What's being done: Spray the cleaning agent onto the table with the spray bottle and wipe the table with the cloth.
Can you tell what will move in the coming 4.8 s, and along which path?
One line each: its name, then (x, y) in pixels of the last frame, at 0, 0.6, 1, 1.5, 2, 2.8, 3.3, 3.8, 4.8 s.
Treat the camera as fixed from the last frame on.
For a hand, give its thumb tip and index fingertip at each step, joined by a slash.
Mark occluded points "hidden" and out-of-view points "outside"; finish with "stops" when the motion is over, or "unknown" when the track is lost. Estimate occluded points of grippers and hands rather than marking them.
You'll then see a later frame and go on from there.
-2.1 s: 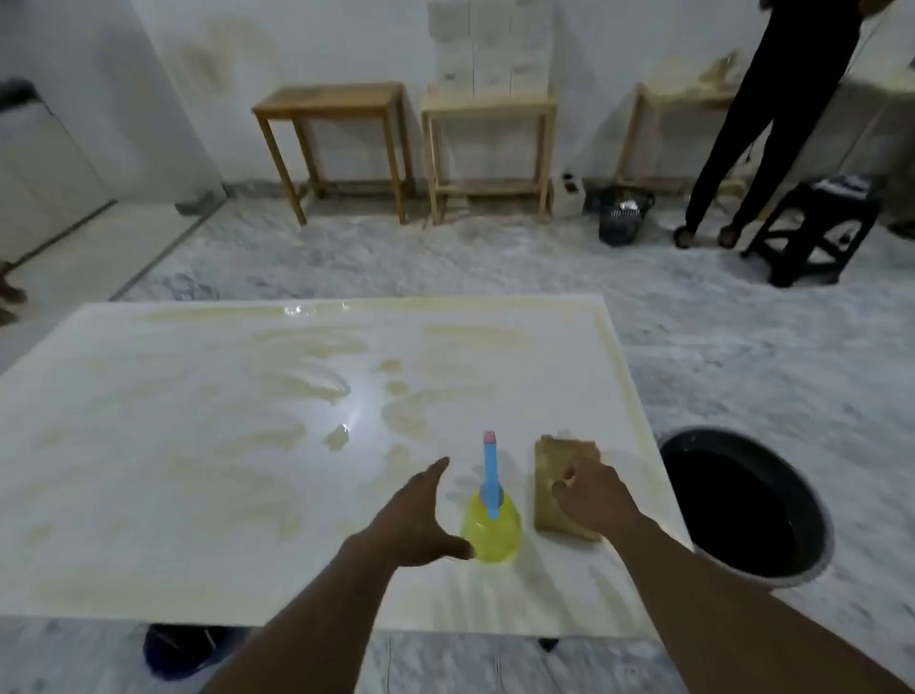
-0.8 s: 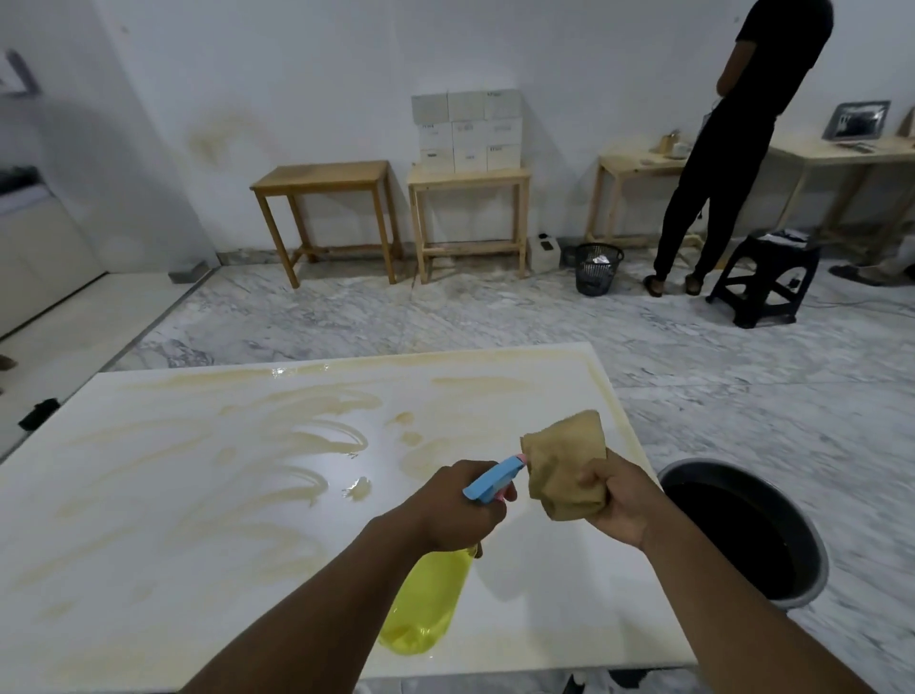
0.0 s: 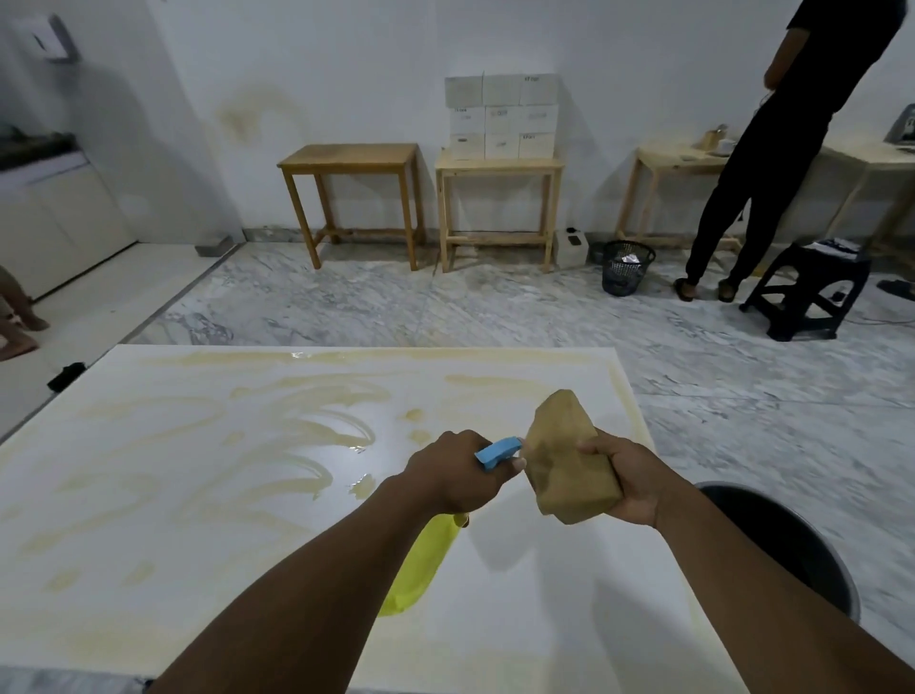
yellow spray bottle with blue head: (430, 544) (451, 459) (447, 468) (379, 611) (307, 604) (362, 464) (248, 603) (233, 569) (220, 553)
folded tan cloth: (569, 458) (535, 338) (532, 401) (482, 555) (488, 507) (482, 392) (429, 559) (421, 491) (405, 507)
left hand: (525, 458)/(488, 481) (484, 392)/(474, 411) (475, 406)/(472, 420) (430, 497)/(420, 524) (378, 485)/(381, 502) (401, 403)/(387, 424) (320, 498)/(296, 531) (308, 468)/(289, 498) (285, 467)/(261, 495)
right hand: (580, 449)/(562, 437) (551, 352)/(538, 342) (532, 426)/(514, 409) (486, 593)/(456, 558) (484, 504)/(478, 494) (475, 409)/(465, 403) (423, 602)/(402, 566) (418, 486)/(416, 480) (396, 548)/(380, 515)

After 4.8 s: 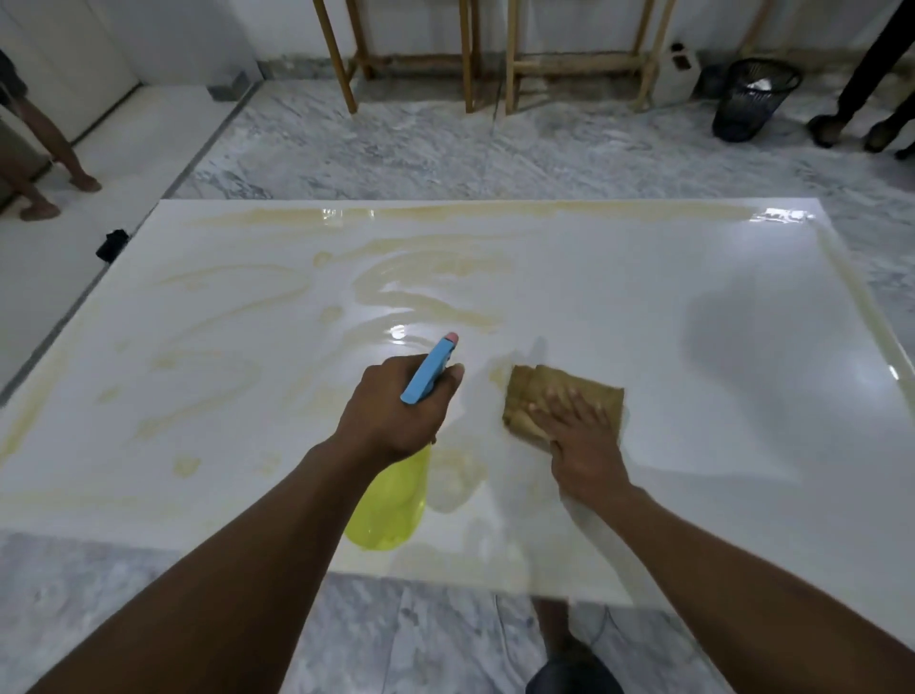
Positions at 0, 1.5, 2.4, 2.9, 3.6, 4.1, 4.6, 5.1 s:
yellow spray bottle with blue head: (396, 478) (328, 427) (242, 436) (277, 345) (82, 615) (140, 435) (205, 351) (114, 475)
folded tan cloth: (563, 405) (508, 295) (488, 305) (471, 234) (408, 498) (417, 313) (424, 236) (385, 405)
left hand: (457, 363)/(425, 400) (387, 333)/(367, 363) (317, 326)/(294, 360) (334, 267)/(315, 297) (173, 472)/(164, 502) (222, 327)/(196, 359) (273, 277)/(249, 303) (199, 375)/(168, 405)
right hand: (558, 452)/(530, 412) (510, 326)/(488, 306) (489, 301)/(477, 293) (465, 256)/(451, 239) (409, 536)/(379, 503) (409, 312)/(415, 307) (423, 264)/(406, 241) (382, 449)/(359, 408)

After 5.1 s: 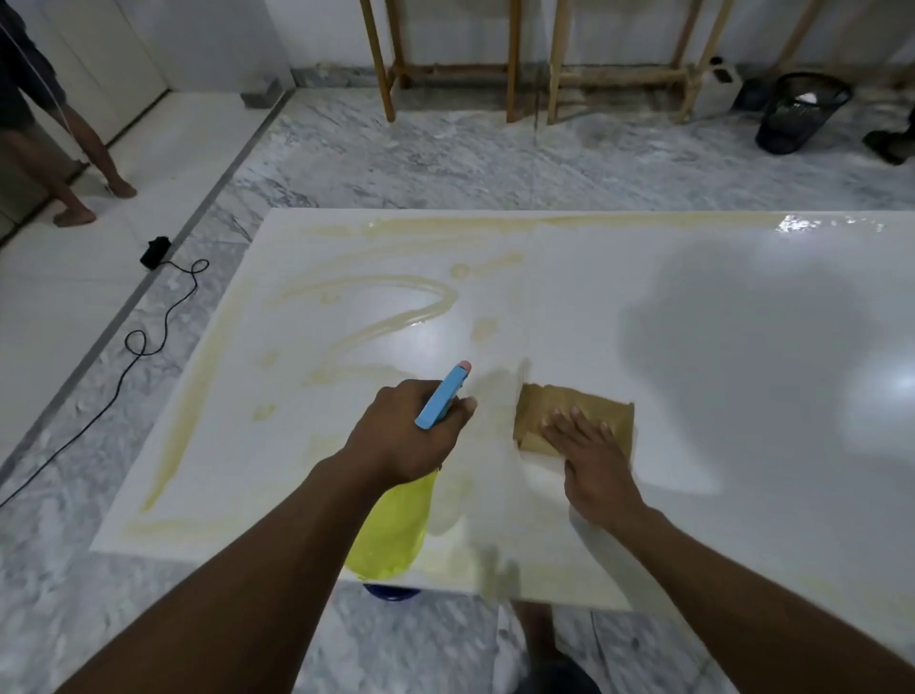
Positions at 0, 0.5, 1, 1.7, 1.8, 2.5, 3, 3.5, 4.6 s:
yellow spray bottle with blue head: (400, 504) (324, 580) (382, 345) (293, 507) (261, 579) (291, 412) (311, 370) (185, 552) (245, 347)
folded tan cloth: (573, 422) (569, 479) (519, 205) (504, 426) (495, 477) (515, 262) (473, 259) (440, 444) (436, 210)
left hand: (472, 395)/(439, 428) (417, 444)/(377, 482) (438, 268)/(416, 294) (370, 401)/(337, 431) (346, 456)/(313, 488) (364, 315)/(334, 345) (364, 295)/(344, 322) (269, 431)/(230, 467) (299, 268)/(284, 297)
right hand: (576, 468)/(542, 425) (582, 458)/(563, 455) (538, 215)/(525, 214) (500, 476)/(471, 437) (493, 529)/(460, 484) (520, 257)/(515, 263) (472, 289)/(453, 267) (440, 492)/(409, 450) (435, 223)/(424, 213)

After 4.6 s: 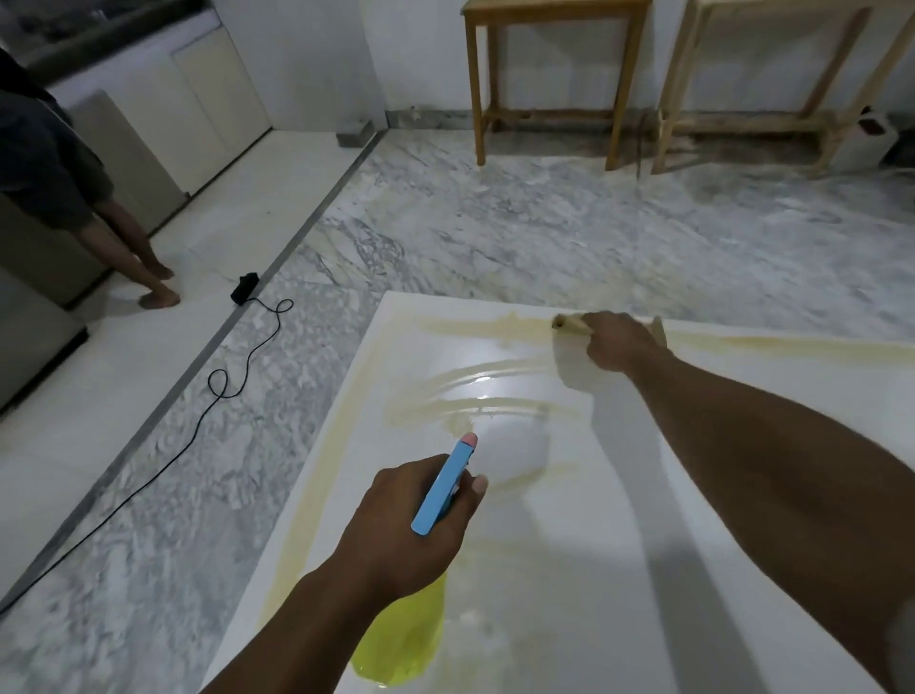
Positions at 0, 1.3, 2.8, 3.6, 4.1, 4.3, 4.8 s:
yellow spray bottle with blue head: (407, 608) outside outside outside (181, 613) (175, 630) outside
folded tan cloth: (600, 328) outside (497, 668) (502, 507) (483, 360) (480, 383) (434, 669)
left hand: (482, 475)/(452, 505) outside outside (205, 674)/outside (285, 492)/(268, 518) (283, 508)/(264, 533) outside
right hand: (600, 346)/(579, 326) outside outside/(456, 641) (496, 489)/(495, 492) (467, 387)/(462, 361) (463, 410)/(460, 382) outside

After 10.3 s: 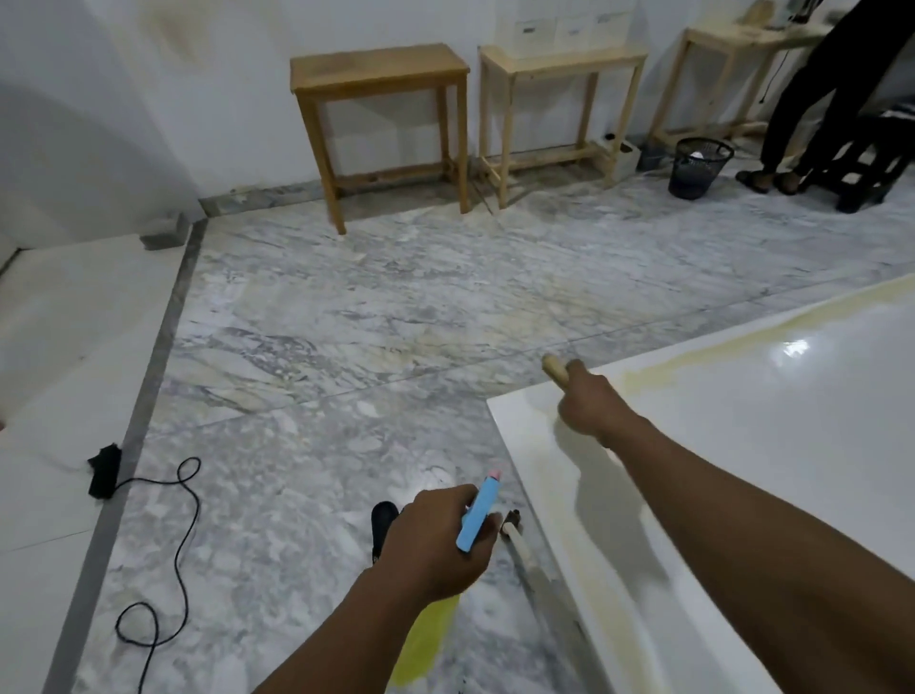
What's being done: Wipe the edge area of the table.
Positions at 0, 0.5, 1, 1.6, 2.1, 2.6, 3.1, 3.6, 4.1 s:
yellow spray bottle with blue head: (429, 615) (410, 563) (445, 674) outside outside outside (346, 595) (384, 648) outside
folded tan cloth: (558, 372) (514, 416) (555, 490) outside outside outside (482, 387) (509, 437) outside
left hand: (496, 511)/(468, 530) (477, 491)/(456, 503) (521, 591)/(495, 600) outside outside outside (422, 524)/(406, 538) (454, 573)/(430, 585) outside
right hand: (568, 400)/(568, 375) (492, 420)/(495, 391) (531, 511)/(530, 469) outside outside outside (484, 410)/(485, 382) (512, 478)/(494, 434) outside

